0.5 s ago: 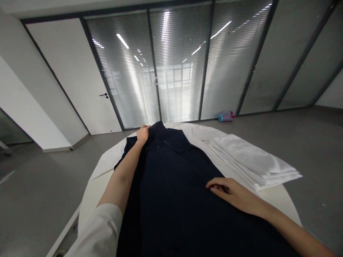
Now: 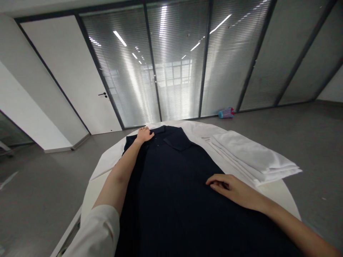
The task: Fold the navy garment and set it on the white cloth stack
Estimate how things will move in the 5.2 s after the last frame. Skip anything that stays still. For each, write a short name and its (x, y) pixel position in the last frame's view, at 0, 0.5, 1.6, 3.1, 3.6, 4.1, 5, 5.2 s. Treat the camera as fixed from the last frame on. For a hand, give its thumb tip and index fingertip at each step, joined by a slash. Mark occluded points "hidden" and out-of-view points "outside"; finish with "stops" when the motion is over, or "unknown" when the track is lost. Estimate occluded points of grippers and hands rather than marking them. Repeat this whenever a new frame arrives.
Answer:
navy garment: (171, 186) (175, 191) (175, 191) (152, 197) (147, 195) (148, 197) (151, 197) (149, 194)
left hand: (152, 134)/(152, 133) (162, 134)/(160, 130) (236, 184)/(241, 184) outside outside outside outside outside
right hand: (209, 184)/(205, 186) (211, 186)/(206, 187) (247, 156)/(240, 160) (164, 127)/(164, 124) (151, 138)/(155, 136) (153, 140)/(155, 137) (158, 124)/(161, 123) (154, 134)/(155, 134)

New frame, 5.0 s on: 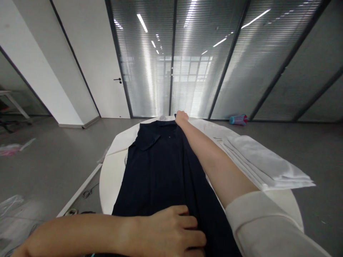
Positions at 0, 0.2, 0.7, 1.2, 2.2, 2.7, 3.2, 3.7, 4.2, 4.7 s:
navy garment: (165, 178) (162, 177) (163, 177) (162, 173) (162, 173) (164, 176) (167, 173) (174, 176) (177, 176) (178, 174)
left hand: outside/(194, 254) outside/(187, 253) outside (216, 222)/(220, 190) (160, 132)/(161, 141) (144, 134)/(140, 134) (143, 127)/(142, 129) (161, 127)/(160, 123) (163, 129)/(160, 126) (164, 128)/(166, 126)
right hand: (173, 117)/(175, 116) (167, 126)/(167, 126) (158, 127)/(163, 124) (174, 128)/(176, 125) (125, 194)/(117, 194) (116, 254)/outside (127, 244)/(124, 243) outside/(191, 256) outside outside

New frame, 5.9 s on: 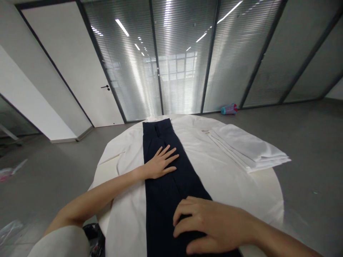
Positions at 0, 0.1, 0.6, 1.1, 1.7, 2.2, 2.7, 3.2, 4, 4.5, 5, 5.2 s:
navy garment: (170, 182) (170, 182) (170, 182) (168, 179) (164, 155) stops
left hand: (176, 170)/(180, 156) (177, 188)/(185, 169) outside/(197, 252) (146, 236)/(169, 231) (150, 162)/(148, 156) (152, 180)/(153, 170) (151, 182)/(153, 173) (153, 169)/(153, 162) (156, 143)/(158, 141) (148, 120)/(147, 121) (152, 119)/(146, 114) (153, 118)/(148, 111)
right hand: (188, 251)/(175, 239) (194, 228)/(184, 230) (227, 222)/(207, 227) (215, 205)/(203, 209) (183, 153)/(184, 152) (187, 162)/(184, 154) (191, 170)/(187, 158) (184, 162)/(180, 154) (176, 171)/(174, 157) (176, 172)/(174, 157) (177, 147)/(175, 143) (176, 127)/(173, 116)

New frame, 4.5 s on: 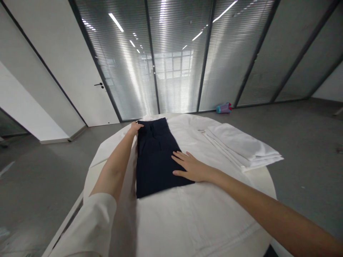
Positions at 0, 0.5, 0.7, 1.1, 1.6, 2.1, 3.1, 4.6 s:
navy garment: (159, 157) (159, 157) (160, 156) (161, 157) (163, 163) (162, 163) (164, 163) (165, 171)
left hand: (143, 120)/(142, 121) (147, 119)/(141, 114) (148, 118)/(143, 110) (147, 119)/(147, 109) (146, 138)/(149, 136) (145, 147)/(149, 143) (157, 144)/(157, 137) (137, 172)/(151, 163)
right hand: (171, 173)/(170, 157) (173, 147)/(170, 144) (172, 127)/(169, 115) (164, 122)/(159, 113) (167, 136)/(164, 135) (167, 143)/(164, 143) (163, 139)/(165, 133) (190, 163)/(173, 156)

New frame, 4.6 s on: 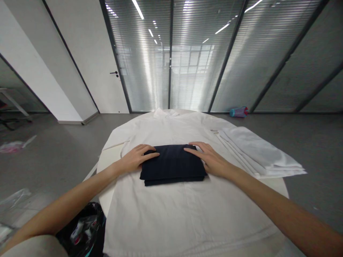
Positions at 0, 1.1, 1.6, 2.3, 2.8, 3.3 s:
navy garment: (173, 164) (178, 165) (194, 151) (265, 148) (255, 150) (264, 148)
left hand: (146, 161)/(161, 155) (173, 181)/(178, 162) (179, 156)/(188, 155) (239, 140)/(250, 143) (185, 155)/(188, 149) unknown
right hand: (201, 161)/(184, 151) (177, 149)/(177, 146) (195, 138)/(200, 140) (275, 145)/(280, 146) (237, 135)/(238, 128) (190, 147)/(187, 140)

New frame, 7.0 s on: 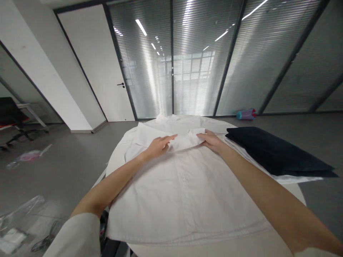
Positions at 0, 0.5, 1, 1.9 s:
left hand: (164, 143)/(175, 135) (147, 137)/(145, 133) (137, 136)/(136, 134) (140, 139)/(135, 139)
right hand: (197, 134)/(196, 131) (212, 126)/(208, 128) (222, 149)/(216, 153) (210, 146)/(218, 156)

